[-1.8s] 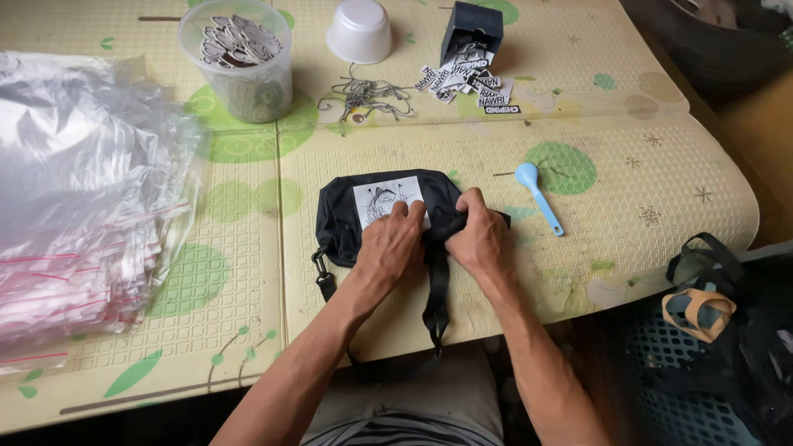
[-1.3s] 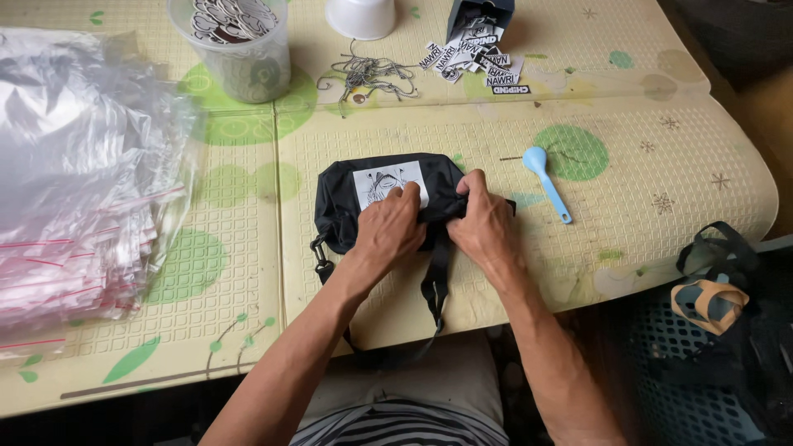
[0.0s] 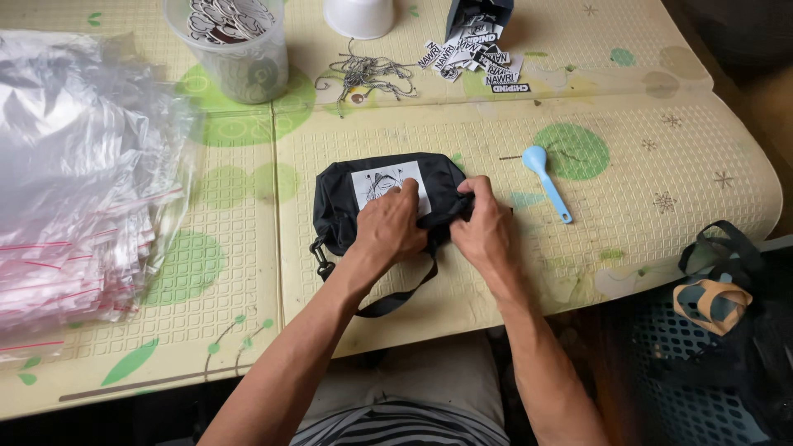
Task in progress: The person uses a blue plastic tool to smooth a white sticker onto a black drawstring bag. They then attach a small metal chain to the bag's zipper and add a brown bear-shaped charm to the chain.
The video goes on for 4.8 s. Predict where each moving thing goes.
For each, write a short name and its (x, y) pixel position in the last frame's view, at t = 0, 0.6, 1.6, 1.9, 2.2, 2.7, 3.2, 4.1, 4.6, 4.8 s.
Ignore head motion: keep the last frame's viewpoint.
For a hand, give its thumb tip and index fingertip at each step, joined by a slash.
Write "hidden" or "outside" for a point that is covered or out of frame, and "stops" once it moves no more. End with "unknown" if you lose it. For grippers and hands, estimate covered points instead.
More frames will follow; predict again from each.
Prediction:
left hand: (418, 230)/(410, 209) (423, 225)/(411, 209) (425, 230)/(414, 213) (421, 223)/(413, 207) (426, 222)/(418, 207) (425, 233)/(421, 215) (419, 235)/(423, 215) (438, 234)/(429, 212) (435, 223)/(428, 208) (431, 226)/(431, 208)
right hand: (456, 216)/(464, 192) (445, 226)/(459, 186) (467, 211)/(459, 172) (443, 227)/(457, 174) (449, 221)/(457, 168) (442, 205)/(460, 180) (459, 212)/(456, 181) (471, 205)/(460, 181) (458, 222)/(469, 181) (461, 218)/(471, 178)

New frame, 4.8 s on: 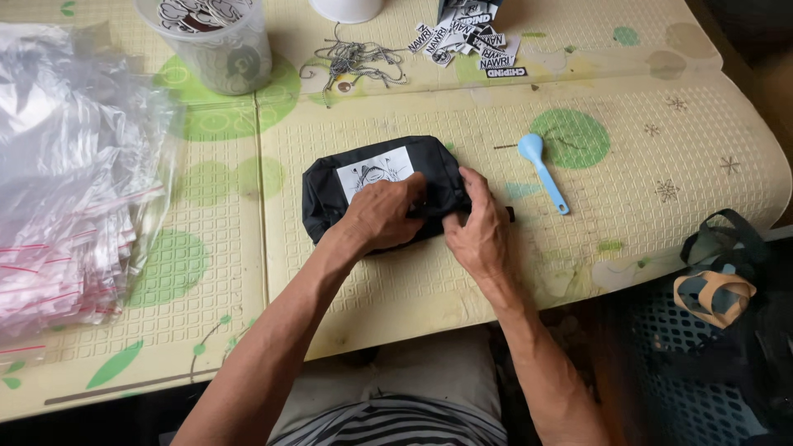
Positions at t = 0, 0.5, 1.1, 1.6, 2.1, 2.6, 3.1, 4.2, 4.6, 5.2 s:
left hand: (419, 220)/(419, 201) (417, 221)/(419, 212) (393, 214)/(416, 215) (381, 262)/(389, 234) (376, 250)/(367, 250) (396, 242)/(394, 230) (401, 246)/(400, 225) (401, 233)/(394, 228) (405, 235)/(396, 228) (398, 237)/(397, 228)
right hand: (450, 211)/(459, 170) (410, 233)/(409, 231) (380, 256)/(401, 249) (400, 249)/(404, 249) (423, 230)/(426, 236) (438, 232)/(453, 227) (445, 225)/(457, 182) (417, 243)/(429, 233) (408, 241)/(421, 234) (420, 235)/(423, 238)

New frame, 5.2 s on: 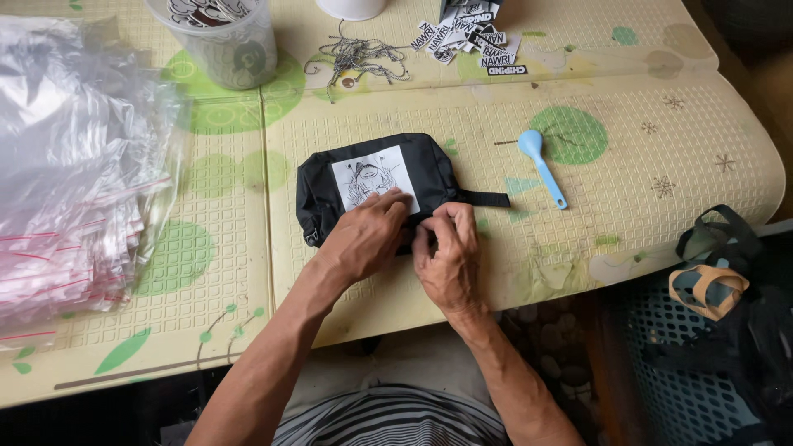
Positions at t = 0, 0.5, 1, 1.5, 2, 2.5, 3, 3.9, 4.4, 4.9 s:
left hand: (401, 230)/(399, 221) (407, 232)/(410, 219) (408, 238)/(419, 226) (409, 234)/(414, 222) (409, 233)/(408, 222) (414, 226)/(414, 222) (418, 223)/(410, 220) (413, 234)/(423, 231) (415, 242)/(425, 225) (416, 234)/(420, 227)
right hand: (423, 227)/(426, 230) (446, 224)/(457, 219) (448, 213)/(463, 201) (455, 208)/(455, 198) (446, 215)/(450, 213) (432, 225)/(443, 220) (432, 225)/(441, 221) (452, 221)/(455, 227) (428, 224)/(431, 229) (419, 219)/(432, 224)

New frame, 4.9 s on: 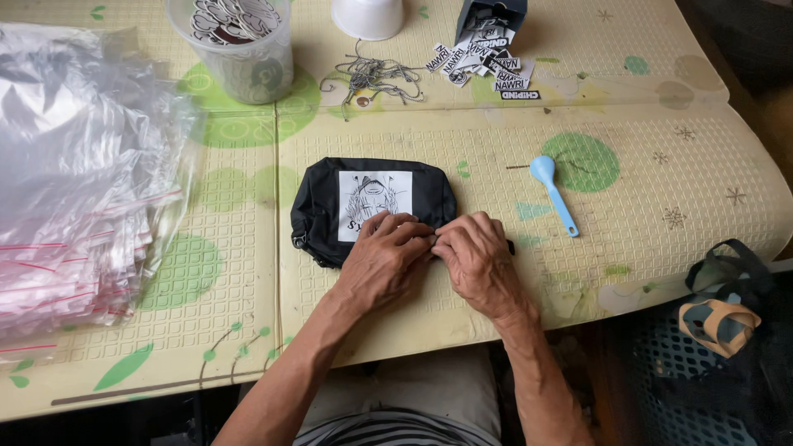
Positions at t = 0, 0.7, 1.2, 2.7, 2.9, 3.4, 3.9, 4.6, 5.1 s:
left hand: (427, 258)/(431, 250) (428, 254)/(432, 240) (427, 246)/(428, 232) (387, 158)/(385, 150) (387, 158)/(386, 146) (380, 149)/(380, 143) (376, 140)/(375, 139) (372, 139)/(368, 146) (384, 147)/(381, 149)
right hand: (432, 244)/(445, 249) (430, 98)/(428, 94) (395, 42)/(395, 46) (386, 153)/(389, 147) (382, 149)/(385, 142) (387, 142)/(387, 145) (382, 154)/(385, 150) (387, 148)/(387, 147) (385, 156)/(389, 139)

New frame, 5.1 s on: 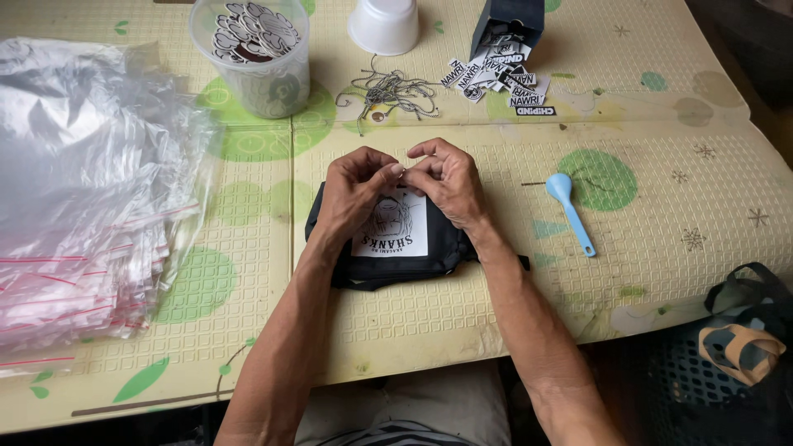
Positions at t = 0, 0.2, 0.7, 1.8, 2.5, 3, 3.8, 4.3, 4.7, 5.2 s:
small metal ball chain: (403, 172) (402, 173) (398, 171) (399, 166) (397, 162) (406, 175) (399, 172) (400, 173) (400, 173) (418, 215)
left hand: (403, 166)/(399, 168) (401, 172)/(394, 171) (394, 170)/(384, 164) (391, 170)/(384, 166) (376, 156)/(382, 160) (391, 164)/(378, 154) (387, 162)/(374, 145) (394, 172)/(378, 149) (392, 170)/(381, 155) (432, 209)/(442, 194)
right hand: (403, 174)/(407, 157) (401, 175)/(408, 158) (399, 179)/(404, 157) (408, 164)/(412, 161) (413, 161)/(416, 160) (388, 178)/(398, 154) (404, 165)/(405, 168) (402, 169)/(404, 172) (402, 170)/(404, 172) (472, 220)/(473, 226)

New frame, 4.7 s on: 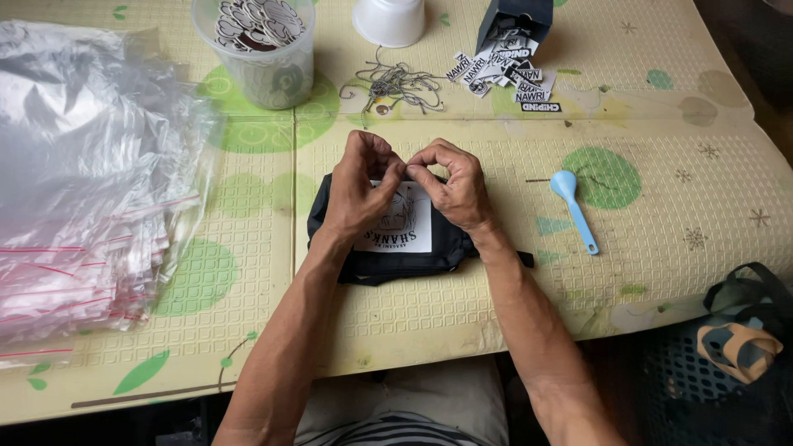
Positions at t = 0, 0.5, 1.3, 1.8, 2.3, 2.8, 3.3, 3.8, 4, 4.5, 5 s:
small metal ball chain: (405, 167) (423, 210) (452, 278) (450, 274) hidden hidden hidden hidden hidden (467, 246) (463, 249)
left hand: (398, 164)/(387, 149) (438, 205)/(449, 189) (439, 277)/(430, 258) (442, 274)/(437, 258) (447, 258)/(451, 252) (452, 259)/(458, 255) (451, 257)/(457, 242) (467, 262)/(480, 237) (464, 256)/(474, 226) (457, 241)/(446, 220) (454, 243)/(448, 223)
right hand: (407, 165)/(410, 167) (478, 216)/(479, 223) (460, 279)/(461, 287) (457, 276)/(458, 281) (468, 256)/(469, 258) (473, 258)/(476, 257) (474, 237)/(470, 241) (476, 239)/(472, 236) (479, 235)/(475, 234) (479, 249)/(477, 254) (467, 251)/(470, 257)

